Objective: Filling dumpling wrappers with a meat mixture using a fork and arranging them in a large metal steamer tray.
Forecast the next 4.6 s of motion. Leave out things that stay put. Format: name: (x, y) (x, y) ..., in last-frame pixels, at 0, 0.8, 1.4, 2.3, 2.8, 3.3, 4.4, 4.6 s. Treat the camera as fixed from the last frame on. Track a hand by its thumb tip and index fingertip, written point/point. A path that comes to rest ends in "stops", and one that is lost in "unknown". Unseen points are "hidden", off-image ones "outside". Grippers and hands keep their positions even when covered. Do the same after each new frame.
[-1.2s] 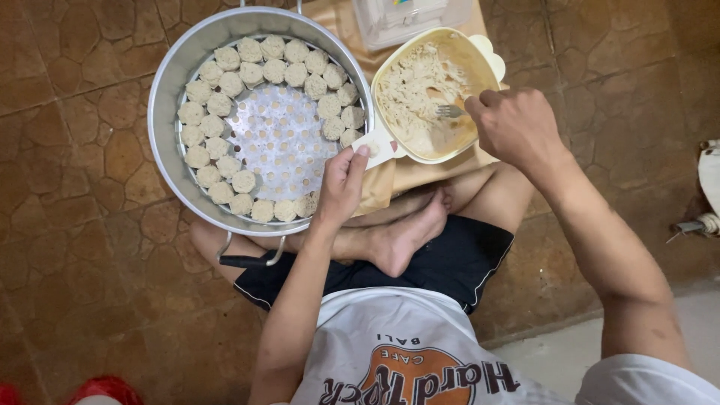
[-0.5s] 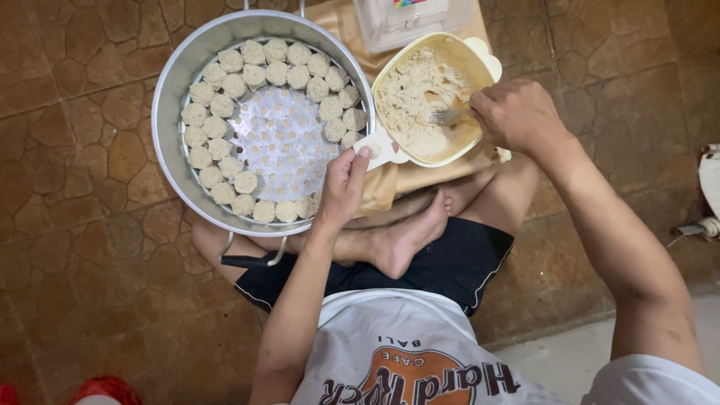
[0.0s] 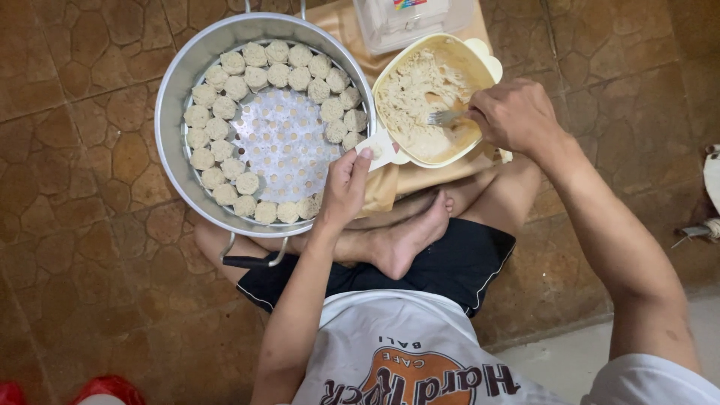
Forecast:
metal fork: (454, 117) (453, 115) (451, 115) (472, 110) (438, 148) (416, 158) (422, 174) (425, 177)
square dumpling wrapper: (377, 150) (374, 148) (372, 148) (373, 147) (372, 148) (360, 167) (361, 181) (361, 182)
left hand: (368, 151)/(367, 182) (366, 149)/(365, 181) (366, 145)/(364, 180) (365, 147)/(367, 176) (364, 154)/(378, 164) (351, 178)/(368, 190) (354, 190)/(372, 196) (354, 192)/(376, 184)
right hand: (469, 109)/(482, 108) (469, 107)/(479, 109) (469, 111)/(479, 112) (494, 110)/(498, 110) (474, 156)/(459, 149) (457, 170)/(444, 163) (474, 174)/(449, 163) (475, 168)/(453, 162)

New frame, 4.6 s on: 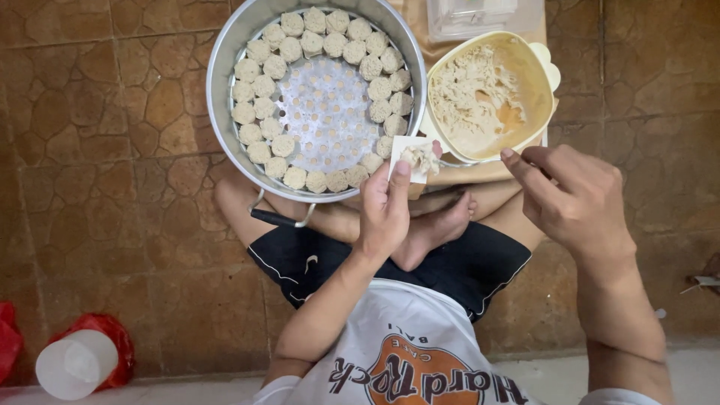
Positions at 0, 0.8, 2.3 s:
right hand: (529, 163)/(509, 153) (541, 165)/(510, 160) (544, 180)/(510, 168)

